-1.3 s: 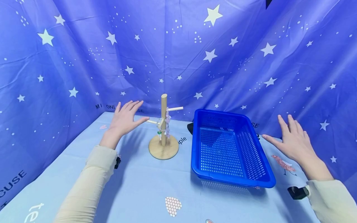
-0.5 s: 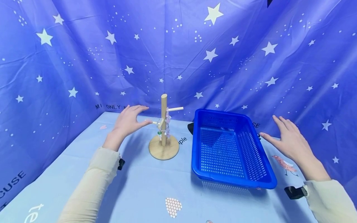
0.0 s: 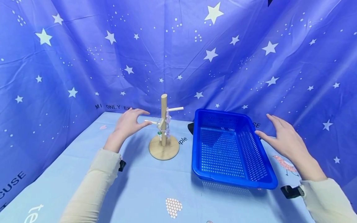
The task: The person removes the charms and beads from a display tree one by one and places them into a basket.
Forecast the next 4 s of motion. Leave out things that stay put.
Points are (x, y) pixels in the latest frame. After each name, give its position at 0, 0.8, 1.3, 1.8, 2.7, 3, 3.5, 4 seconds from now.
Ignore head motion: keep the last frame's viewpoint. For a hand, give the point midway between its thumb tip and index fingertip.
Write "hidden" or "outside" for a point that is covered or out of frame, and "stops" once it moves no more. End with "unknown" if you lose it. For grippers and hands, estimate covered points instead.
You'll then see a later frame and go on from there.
right hand: (266, 123) (254, 124) (247, 126) (238, 127) (223, 128) (218, 127) (208, 126) (199, 126)

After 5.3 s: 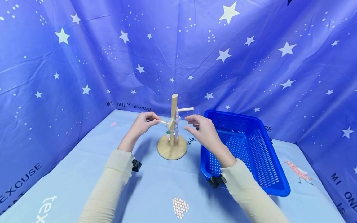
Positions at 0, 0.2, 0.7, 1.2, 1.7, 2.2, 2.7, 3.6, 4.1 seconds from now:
pale purple bead bracelet: (178, 116) (178, 116) (178, 116) (178, 116) (180, 116) (186, 115) (193, 114) (208, 115) (213, 117)
right hand: (187, 124) (184, 123) (179, 122) (180, 122) (187, 120) (193, 115) (201, 112) (215, 113) (220, 114)

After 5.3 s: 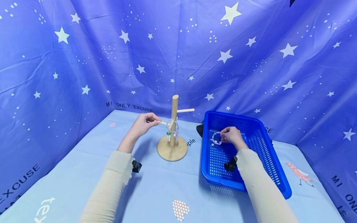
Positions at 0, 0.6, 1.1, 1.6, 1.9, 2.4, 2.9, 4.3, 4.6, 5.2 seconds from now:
right hand: (224, 135) (228, 131) (225, 124) (218, 120) (213, 120) (204, 120) (197, 123) (184, 125) (182, 125) (180, 126)

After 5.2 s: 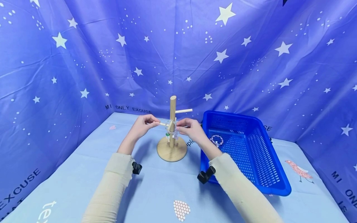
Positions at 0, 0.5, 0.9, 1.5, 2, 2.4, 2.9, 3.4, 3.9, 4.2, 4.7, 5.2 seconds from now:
clear bead bracelet: (172, 129) (171, 129) (171, 129) (170, 130) (169, 131) (168, 134) (170, 137) (178, 136) (187, 134) (193, 132) (203, 129) (214, 128)
right hand: (178, 127) (177, 126) (178, 125) (176, 126) (175, 127) (175, 129) (176, 131) (184, 130) (194, 127) (201, 126) (211, 123) (223, 121)

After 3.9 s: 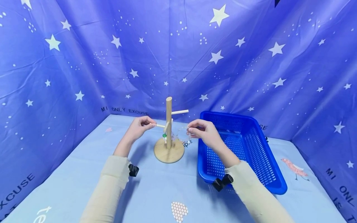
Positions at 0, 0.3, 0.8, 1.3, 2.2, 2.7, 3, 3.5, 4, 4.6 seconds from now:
clear bead bracelet: (184, 134) (189, 133) (199, 130) (210, 128) (223, 136) (223, 144) (224, 146) stops
right hand: (191, 128) (197, 126) (207, 123) (219, 121) (228, 130) (229, 139) (231, 142) (233, 143) (231, 139) (228, 130)

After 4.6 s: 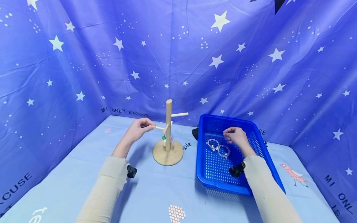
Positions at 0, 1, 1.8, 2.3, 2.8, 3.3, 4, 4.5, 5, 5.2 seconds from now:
pink bead bracelet: (172, 138) (172, 138) (172, 138) (172, 138) (172, 138) (172, 138) (173, 138) (174, 133) (174, 125) (175, 124)
right hand: (227, 133) (207, 125) (192, 125) (183, 127) (178, 130) (173, 134) (174, 136) (174, 130) (176, 121) (178, 118)

